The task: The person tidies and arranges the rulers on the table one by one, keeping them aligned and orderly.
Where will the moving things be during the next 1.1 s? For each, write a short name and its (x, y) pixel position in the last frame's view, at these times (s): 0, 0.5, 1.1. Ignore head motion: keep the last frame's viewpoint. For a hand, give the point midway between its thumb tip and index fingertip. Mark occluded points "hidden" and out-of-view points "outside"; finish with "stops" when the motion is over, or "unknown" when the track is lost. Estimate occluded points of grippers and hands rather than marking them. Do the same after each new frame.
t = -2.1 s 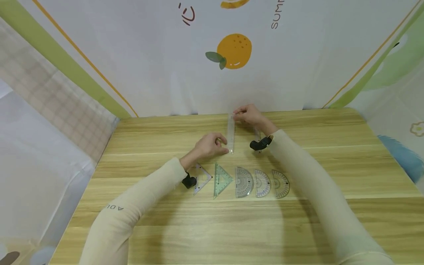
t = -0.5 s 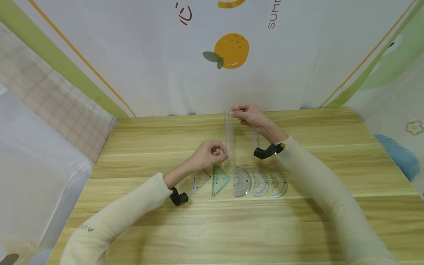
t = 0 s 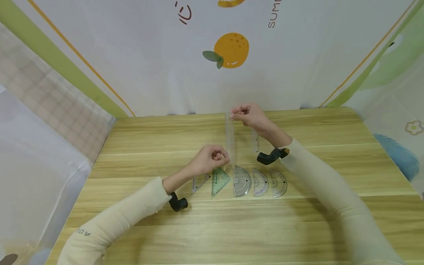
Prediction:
clear wide straight ruler: (230, 139) (238, 141) (247, 140)
left hand: (225, 162) (232, 164) (241, 163)
right hand: (228, 116) (236, 118) (246, 118)

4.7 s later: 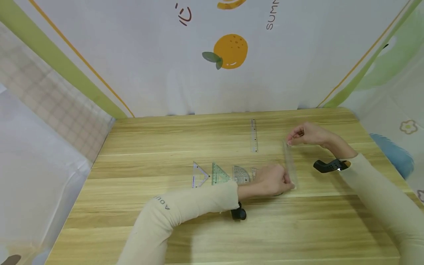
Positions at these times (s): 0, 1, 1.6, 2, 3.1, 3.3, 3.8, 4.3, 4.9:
left hand: (289, 188) (290, 191) (290, 192) (290, 190) (287, 181) (282, 175) (258, 152) (250, 143) (248, 143)
right hand: (286, 143) (284, 147) (285, 148) (284, 147) (281, 143) (279, 143) (271, 134) (261, 129) (258, 125)

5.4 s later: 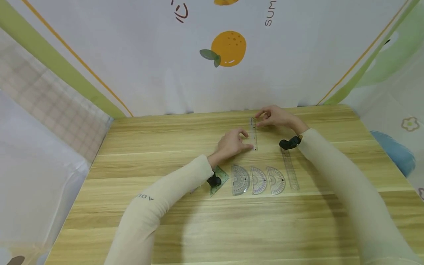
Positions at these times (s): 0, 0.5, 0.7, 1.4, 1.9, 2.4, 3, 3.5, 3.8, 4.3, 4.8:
right hand: (254, 121) (252, 121) (252, 121) (251, 122) (251, 122) (251, 122) (251, 121) (253, 115) (253, 111) (253, 109) (254, 107)

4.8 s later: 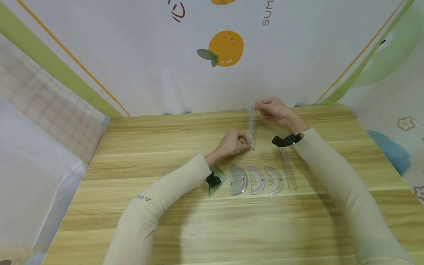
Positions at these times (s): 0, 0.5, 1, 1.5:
left hand: (247, 147) (249, 147) (250, 148) (256, 148)

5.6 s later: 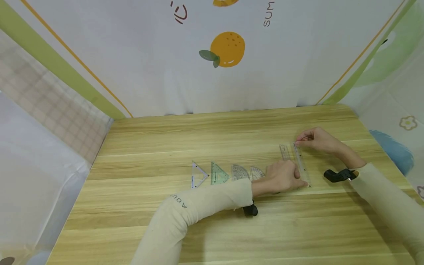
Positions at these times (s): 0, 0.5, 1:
left hand: (301, 182) (300, 182) (291, 175)

